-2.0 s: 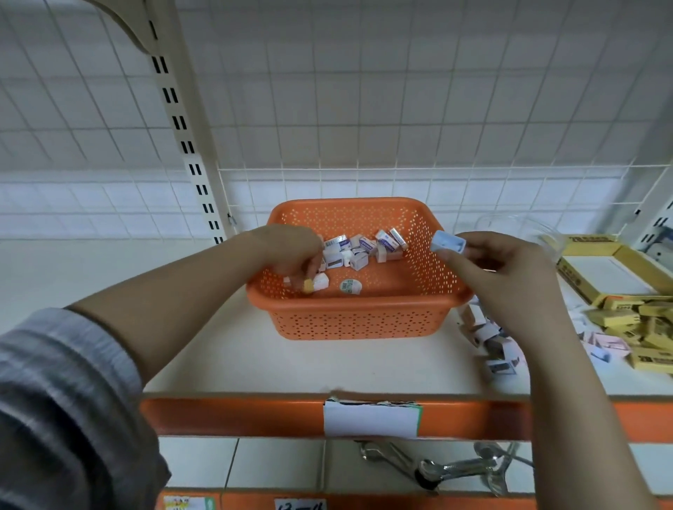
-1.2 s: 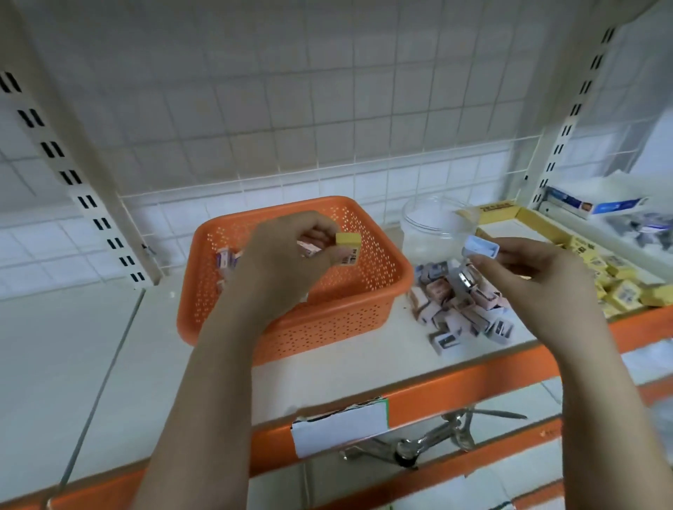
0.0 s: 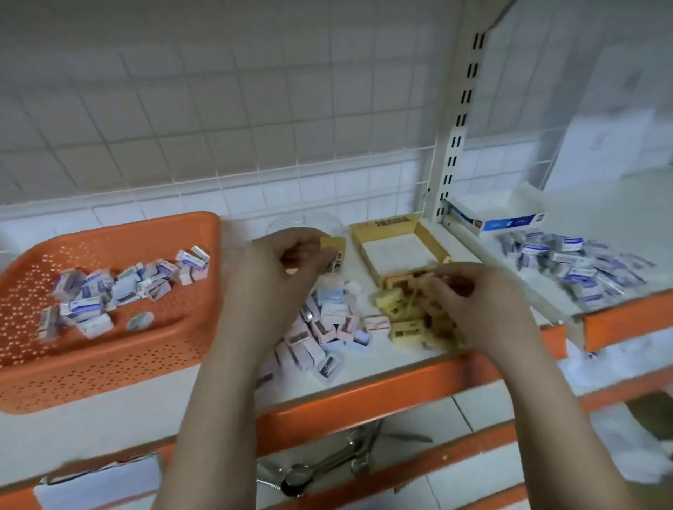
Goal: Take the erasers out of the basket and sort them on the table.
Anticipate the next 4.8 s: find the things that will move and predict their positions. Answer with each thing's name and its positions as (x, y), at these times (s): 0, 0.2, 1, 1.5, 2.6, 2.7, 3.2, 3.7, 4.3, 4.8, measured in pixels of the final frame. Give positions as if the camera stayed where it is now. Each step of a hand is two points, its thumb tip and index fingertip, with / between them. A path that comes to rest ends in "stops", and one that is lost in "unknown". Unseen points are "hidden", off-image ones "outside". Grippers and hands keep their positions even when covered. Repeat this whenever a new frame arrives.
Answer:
yellow eraser: (332, 253) (428, 248) hidden hidden hidden hidden hidden hidden hidden hidden
white eraser with blue label: (200, 253) (200, 253) (200, 253) (200, 253) (184, 244) (183, 243) (200, 264) (210, 286) (296, 295) (672, 305)
white eraser with blue label: (189, 260) (189, 260) (189, 260) (189, 260) (189, 260) (189, 260) (191, 263) (178, 248) (172, 277) (466, 290)
left hand: (334, 251)/(338, 238) (434, 252)/(435, 243) (383, 260)/(395, 246) (83, 278)/(103, 273) (10, 281)/(36, 270) (25, 269)/(50, 261) (181, 257)/(193, 247) (182, 256)/(172, 252) (179, 288)/(195, 280) (474, 295)/(460, 258)
right hand: (429, 278)/(428, 269) (524, 271)/(523, 263) (487, 273)/(479, 261) (221, 273)/(229, 254) (195, 243)/(195, 242) (190, 233)/(189, 233) (200, 267)/(190, 278) (206, 288)/(199, 294) (293, 299)/(281, 307) (665, 303)/(650, 290)

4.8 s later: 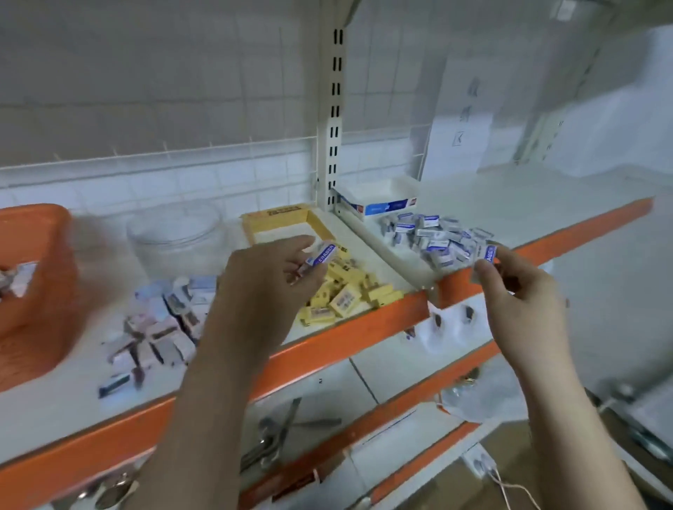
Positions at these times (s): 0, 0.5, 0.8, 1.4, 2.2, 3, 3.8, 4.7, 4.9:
white eraser with blue label: (485, 258) (478, 235) (481, 232) hidden hidden hidden hidden hidden hidden
white eraser with blue label: (319, 258) (413, 238) (415, 201) (423, 206) hidden hidden hidden hidden hidden
white pencil sharpener: hidden hidden hidden hidden hidden (31, 278) (49, 252) (198, 283) (215, 308)
pale blue-grey pencil sharpener: hidden hidden hidden hidden hidden (1, 300) outside outside (13, 300)
left hand: (328, 263)/(318, 231) (407, 241)/(406, 237) (411, 206)/(404, 196) (391, 199)/(396, 207) outside outside outside outside (36, 299)/(25, 289)
right hand: (478, 256)/(473, 248) (482, 224)/(483, 231) (496, 222)/(492, 235) (493, 229)/(481, 227) (78, 256)/(83, 230) (27, 291)/(39, 269) (42, 260)/(51, 245) (178, 290)/(204, 283) (205, 319)/(206, 303)

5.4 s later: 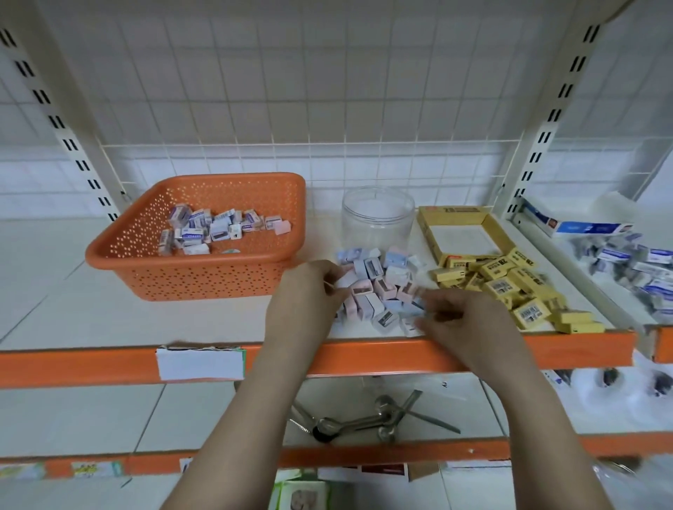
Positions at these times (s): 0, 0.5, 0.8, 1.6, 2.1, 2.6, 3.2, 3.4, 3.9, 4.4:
pale blue-grey pencil sharpener: (339, 300) (319, 288) hidden hidden hidden hidden hidden hidden hidden hidden
pink pencil sharpener: (282, 226) (282, 226) (282, 226) (273, 226) (299, 208) (311, 233) (395, 250) (412, 281) (396, 304) hidden
white pencil sharpener: (196, 249) (196, 249) (196, 249) (196, 249) (197, 251) (203, 248) (246, 197) (287, 238) (309, 303) (307, 311)
left hand: (346, 284)/(343, 274) (298, 218)/(308, 213) (184, 201)/(189, 204) (165, 202)/(172, 210) (204, 256)/(196, 239) (195, 256)/(201, 242) (252, 207)/(247, 191) (292, 251)/(292, 229) (307, 301)/(315, 278) (261, 262)/(270, 252)
right hand: (416, 316)/(414, 288) (392, 262)/(391, 250) (277, 201)/(280, 196) (269, 226)/(275, 224) (290, 210)/(296, 195) (304, 232)/(307, 219) (386, 252)/(396, 233) (401, 284)/(412, 265) (391, 304)/(387, 282) (334, 238)/(330, 226)

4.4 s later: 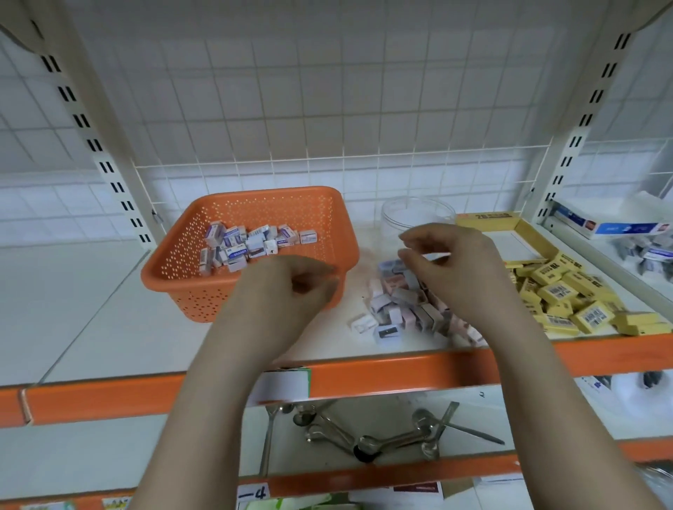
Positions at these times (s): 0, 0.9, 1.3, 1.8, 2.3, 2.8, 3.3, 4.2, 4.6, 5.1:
pale lilac pencil sharpener: (308, 237) (308, 238) (309, 190) (341, 225) (382, 221) (472, 262) (436, 302) hidden hidden hidden
white eraser with blue label: hidden hidden hidden (275, 231) (276, 179) (370, 231) (361, 256) outside outside hidden
left hand: (333, 277)/(338, 266) (239, 235)/(247, 219) (261, 220)/(269, 207) (280, 233)/(279, 225) (284, 177)/(281, 161) (371, 236)/(371, 214) (349, 267)/(361, 237) outside outside (623, 209)/(622, 202)
right hand: (400, 249)/(394, 237) (312, 227)/(309, 227) (308, 198)/(307, 189) (343, 233)/(336, 218) (382, 230)/(383, 215) (474, 269)/(471, 253) (443, 296)/(440, 283) outside outside outside

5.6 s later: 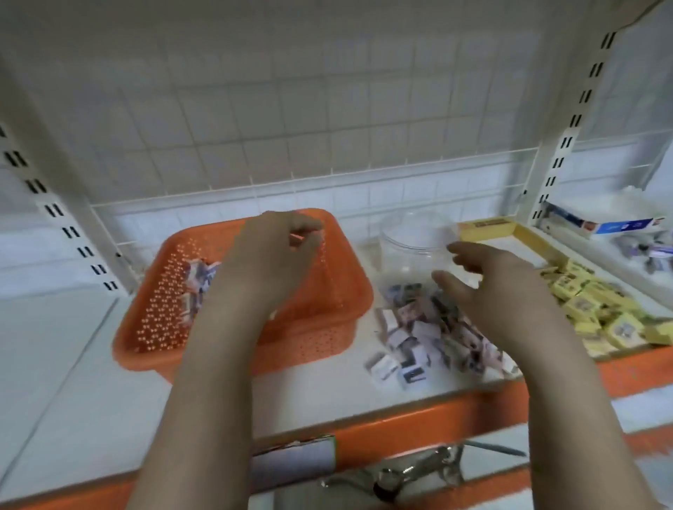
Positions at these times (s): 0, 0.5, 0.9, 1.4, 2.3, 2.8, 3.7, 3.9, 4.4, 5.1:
white eraser with blue label: hidden (274, 260) (275, 252) (333, 241) (356, 255) (588, 303) outside outside outside hidden
white eraser with blue label: hidden hidden hidden (238, 276) (246, 258) (417, 299) outside outside outside hidden
left hand: (315, 230)/(328, 221) (159, 280)/(167, 261) (178, 272)/(187, 256) (239, 294)/(233, 273) (241, 243)/(250, 224) (427, 286)/(425, 268) outside outside outside (663, 234)/(652, 230)
right hand: (434, 268)/(444, 237) (269, 261)/(279, 252) (272, 249)/(287, 249) (325, 243)/(325, 245) (356, 262)/(343, 257) (573, 303)/(575, 286) outside outside outside outside

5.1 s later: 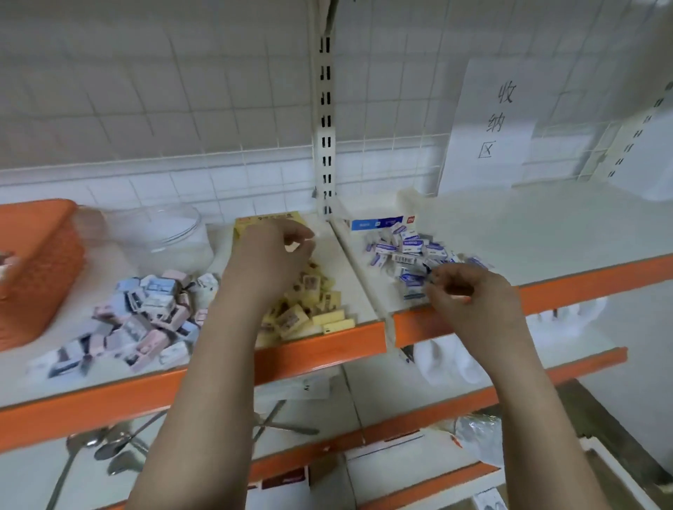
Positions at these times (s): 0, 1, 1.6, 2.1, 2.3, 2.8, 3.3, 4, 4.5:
white eraser with blue label: outside outside (7, 263) (3, 243) outside outside outside (60, 279) (404, 300)
white eraser with blue label: outside outside outside outside outside (32, 258) outside outside (248, 277)
left hand: (310, 234)/(314, 230) outside outside outside outside (28, 266)/(35, 256) outside outside (252, 282)/(255, 273)
right hand: (430, 286)/(425, 274) outside (18, 265)/(23, 245) (1, 241)/(24, 231) outside outside/(12, 247) outside (51, 289)/(63, 277) (398, 307)/(404, 302)

